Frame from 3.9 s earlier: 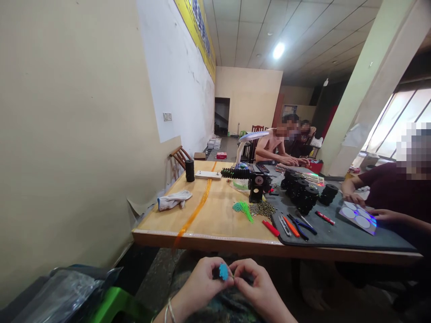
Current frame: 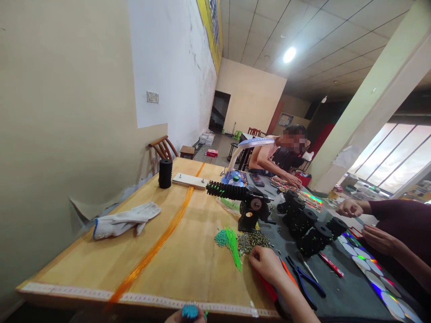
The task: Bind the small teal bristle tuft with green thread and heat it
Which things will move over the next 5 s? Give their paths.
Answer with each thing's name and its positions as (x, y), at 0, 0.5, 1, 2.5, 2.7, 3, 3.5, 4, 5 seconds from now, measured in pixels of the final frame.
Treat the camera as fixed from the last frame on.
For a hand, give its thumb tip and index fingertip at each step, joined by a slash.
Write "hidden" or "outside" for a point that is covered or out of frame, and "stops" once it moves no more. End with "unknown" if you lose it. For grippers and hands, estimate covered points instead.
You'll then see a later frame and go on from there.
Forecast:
teal bristle tuft: hidden hidden hidden hidden (222, 216) (220, 207) (221, 204) stops
right hand: (254, 258)/(251, 261) (254, 257)/(251, 262) (244, 264)/(244, 271) unknown

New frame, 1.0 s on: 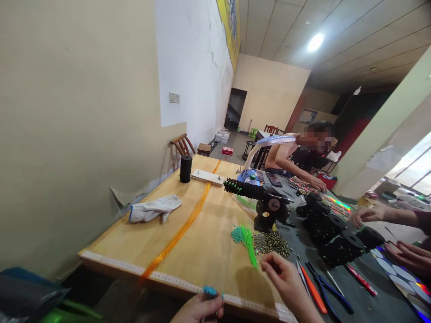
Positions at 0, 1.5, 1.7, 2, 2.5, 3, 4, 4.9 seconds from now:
teal bristle tuft: hidden hidden (239, 213) (238, 204) (238, 201) stops

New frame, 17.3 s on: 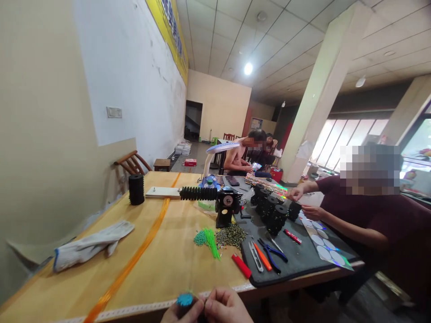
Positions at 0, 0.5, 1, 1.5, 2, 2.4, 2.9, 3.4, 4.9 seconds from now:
teal bristle tuft: hidden hidden (173, 304) (165, 321) outside outside outside outside outside
red lighter: (241, 266) (241, 266) (235, 260) outside outside outside outside outside (231, 274)
thin green thread: (201, 300) (198, 303) (194, 307) (194, 315) outside outside outside outside outside
right hand: (206, 302)/(209, 311) (272, 253)/(268, 255) (242, 262)/(237, 263) outside outside outside outside outside (232, 270)/(231, 274)

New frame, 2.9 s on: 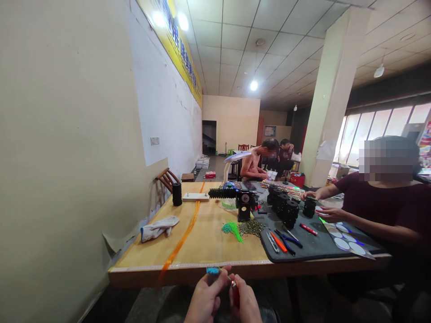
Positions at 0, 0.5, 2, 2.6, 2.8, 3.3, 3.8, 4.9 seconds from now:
teal bristle tuft: (213, 271) (213, 271) (210, 277) (206, 278) (209, 281) (203, 291) (186, 298) (201, 296)
red lighter: (236, 293) (236, 292) (252, 246) stops
thin green thread: (229, 275) (229, 274) (213, 272) (207, 270) (209, 272) (201, 283) (185, 289) (203, 279)
left hand: (227, 270)/(229, 268) (226, 269)/(229, 267) (222, 276)/(222, 278) (220, 277)/(222, 274) (222, 281)/(223, 276) (216, 292)/(216, 295) (198, 295)/(200, 295) (207, 302)/(214, 290)
right hand: (226, 290)/(227, 280) (227, 289)/(227, 280) (253, 247)/(252, 251) (236, 265)/(235, 275) (224, 284)/(225, 296) (217, 294)/(222, 306) (216, 292)/(218, 295) (211, 296)/(217, 304)

